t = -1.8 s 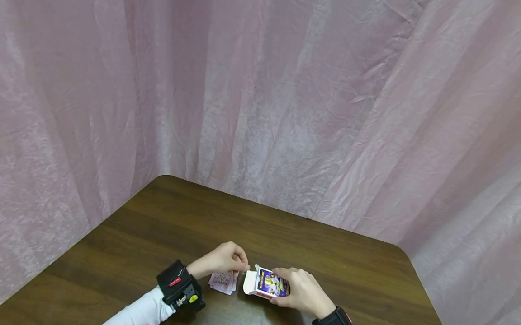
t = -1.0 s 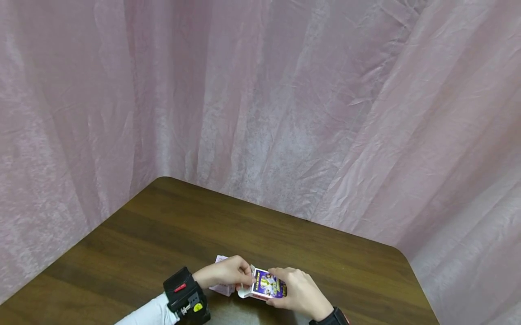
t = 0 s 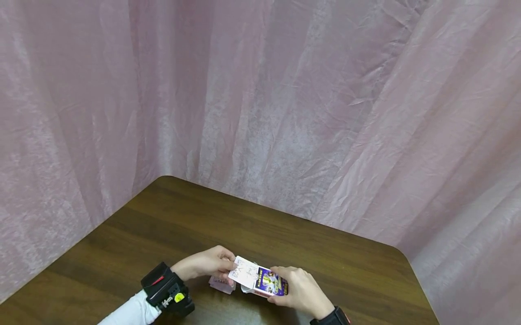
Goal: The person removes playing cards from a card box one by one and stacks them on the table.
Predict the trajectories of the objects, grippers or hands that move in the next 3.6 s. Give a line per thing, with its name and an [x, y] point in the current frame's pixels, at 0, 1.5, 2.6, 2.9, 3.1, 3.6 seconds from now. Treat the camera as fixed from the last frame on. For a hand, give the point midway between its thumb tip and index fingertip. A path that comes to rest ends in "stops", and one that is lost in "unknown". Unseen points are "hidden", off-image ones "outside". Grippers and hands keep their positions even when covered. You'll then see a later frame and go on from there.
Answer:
red-patterned playing card: [245, 273] [223, 268] [223, 271] [223, 281] stops
left hand: [235, 269] [222, 249] [220, 253] [241, 266] [251, 275] [252, 281]

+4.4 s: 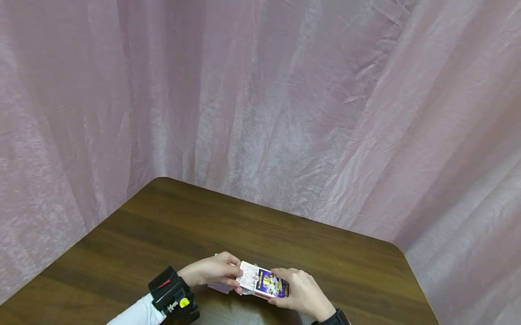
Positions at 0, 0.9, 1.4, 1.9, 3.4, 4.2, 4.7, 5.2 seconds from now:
red-patterned playing card: [248, 275] [237, 269] [222, 269] [219, 271] [219, 283] [219, 283] [219, 283] hidden
red-patterned playing card: hidden hidden hidden hidden hidden [246, 275] [237, 268] [222, 269]
left hand: [239, 275] [224, 263] [218, 257] [214, 259] [248, 283] [234, 276] [225, 262] [220, 252]

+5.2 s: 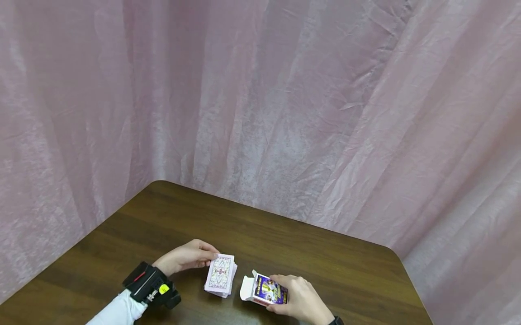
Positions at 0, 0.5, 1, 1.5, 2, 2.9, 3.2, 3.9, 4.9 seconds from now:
red-patterned playing card: [220, 273] [217, 273] [216, 275] [215, 290] [215, 290] [215, 290] [215, 290] hidden hidden
red-patterned playing card: hidden hidden hidden hidden hidden [244, 281] [243, 279] [223, 271] [216, 274]
left hand: [218, 256] [215, 257] [212, 257] [235, 274] [245, 285] [240, 282] [234, 281] [218, 257] [210, 259]

